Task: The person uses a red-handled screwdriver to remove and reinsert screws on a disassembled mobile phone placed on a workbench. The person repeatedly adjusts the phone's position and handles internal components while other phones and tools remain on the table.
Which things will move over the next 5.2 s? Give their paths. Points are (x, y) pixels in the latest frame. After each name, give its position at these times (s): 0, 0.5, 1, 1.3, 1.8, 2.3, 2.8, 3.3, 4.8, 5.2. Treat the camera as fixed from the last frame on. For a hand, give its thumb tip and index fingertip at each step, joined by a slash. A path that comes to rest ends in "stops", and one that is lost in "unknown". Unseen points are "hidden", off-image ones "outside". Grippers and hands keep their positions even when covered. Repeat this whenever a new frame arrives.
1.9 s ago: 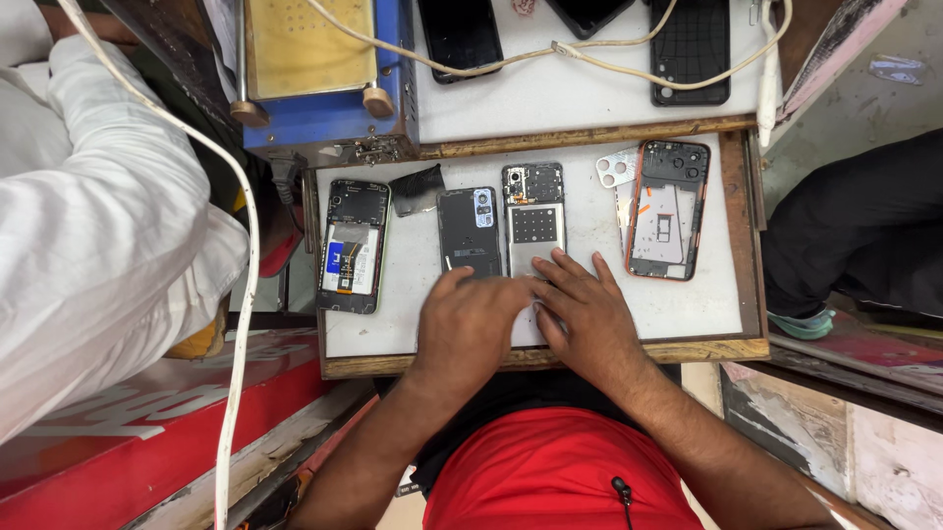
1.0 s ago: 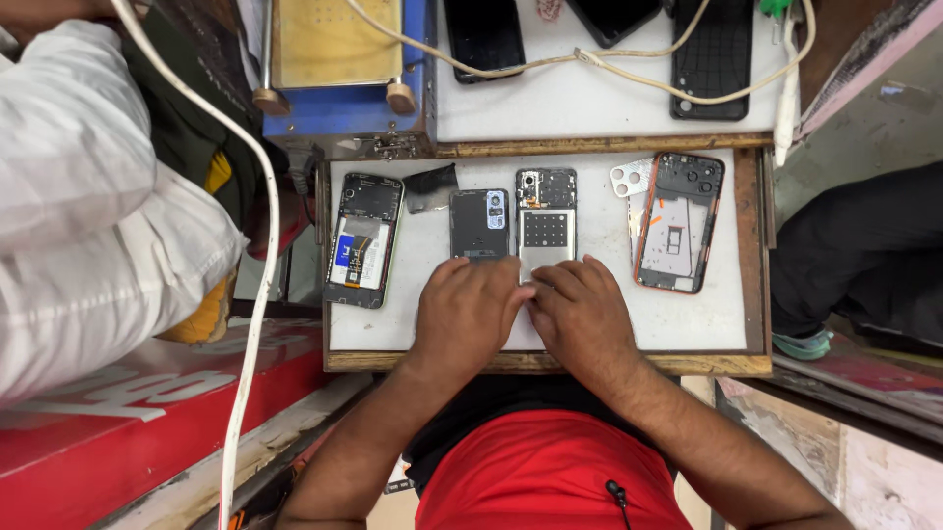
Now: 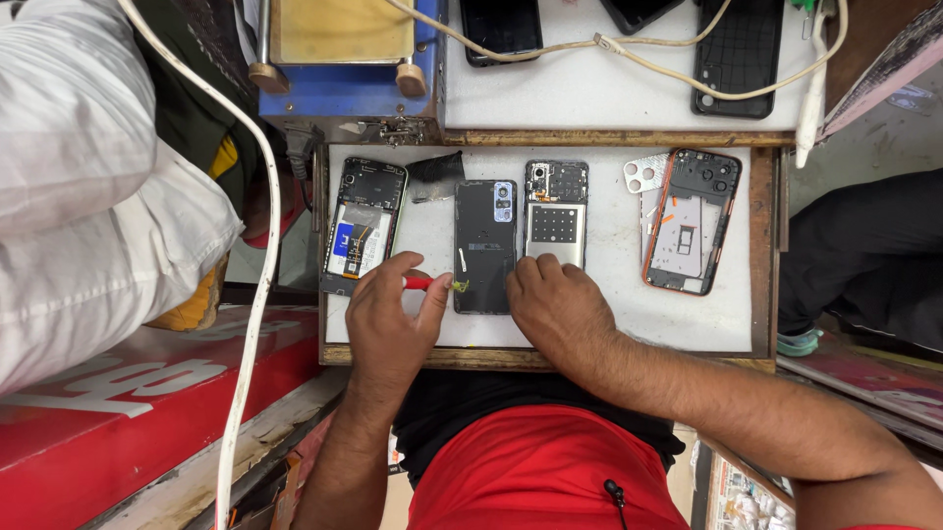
red-handled screwdriver: (423, 283) (432, 289) (513, 288) (526, 289) hidden hidden hidden hidden (463, 281) (431, 275)
left hand: (448, 279)/(416, 258) (454, 287)/(421, 254) (532, 294)/(515, 256) (544, 295)/(528, 258) (565, 303)/(575, 281) (576, 312)/(578, 288) (571, 309)/(574, 288) (560, 306)/(567, 284) (485, 282)/(464, 253) (454, 275)/(429, 250)
right hand: (539, 303)/(535, 290) (534, 277)/(513, 258) (575, 334)/(562, 301) (577, 327)/(564, 298) (579, 321)/(573, 298) (573, 323)/(573, 291) (573, 319)/(571, 294) (573, 313)/(573, 292) (569, 310)/(564, 293) (491, 302)/(492, 283)

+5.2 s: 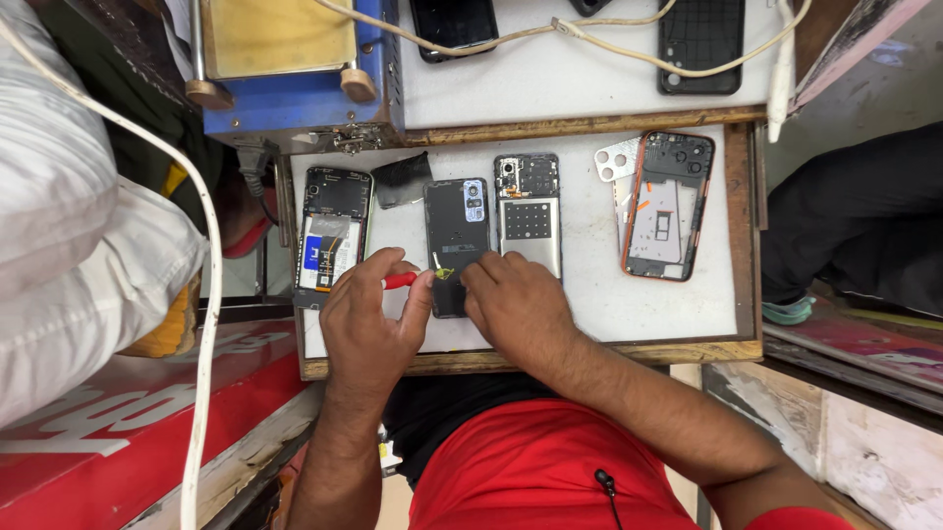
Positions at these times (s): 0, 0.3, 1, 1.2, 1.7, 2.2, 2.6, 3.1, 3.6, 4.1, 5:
red-handled screwdriver: (404, 278) (439, 278) (410, 273) (404, 279) (505, 271) (540, 266) hidden hidden hidden hidden (474, 267)
left hand: (428, 276)/(398, 253) (460, 278)/(437, 244) (439, 269)/(403, 239) (429, 273)/(392, 244) (527, 280)/(502, 237) (558, 273)/(544, 235) (564, 281)/(580, 268) (573, 278)/(583, 265) (577, 280)/(578, 262) (572, 278)/(575, 261) (502, 272)/(477, 243)
right hand: (472, 300)/(472, 280) (557, 288)/(538, 274) (489, 296)/(482, 289) (484, 292)/(469, 278) (567, 289)/(567, 261) (555, 297)/(565, 263) (560, 300)/(572, 277) (561, 300)/(573, 279) (563, 298)/(571, 282) (567, 294)/(572, 278) (551, 288)/(556, 276)

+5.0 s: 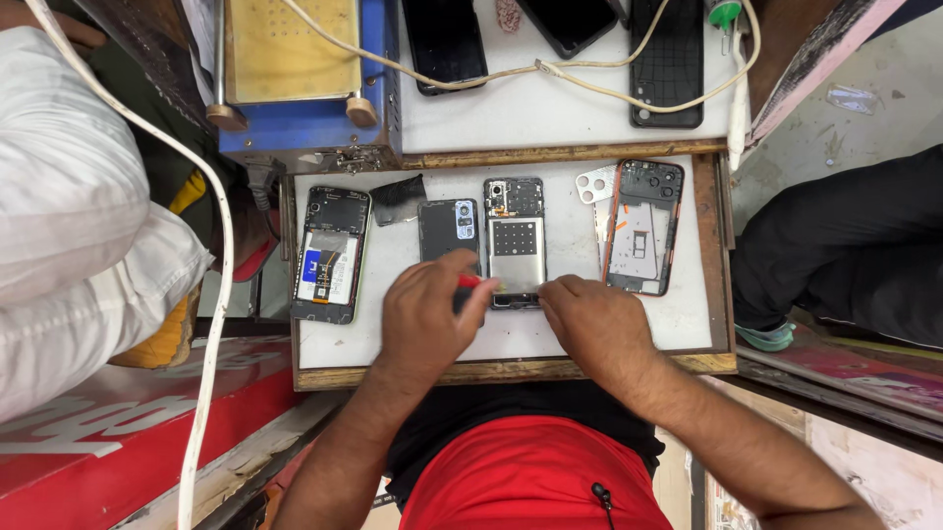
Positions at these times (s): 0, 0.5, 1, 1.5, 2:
red-handled screwdriver: (469, 281) (397, 295) (524, 288) (536, 291) (538, 292)
left hand: (495, 287)/(472, 258) (425, 292)/(391, 270) (536, 293)/(528, 260) (545, 296)/(540, 267) (557, 293)/(541, 258)
right hand: (542, 305)/(546, 295) (463, 305)/(456, 286) (548, 319)/(546, 274) (539, 315)/(540, 274) (536, 316)/(539, 275)

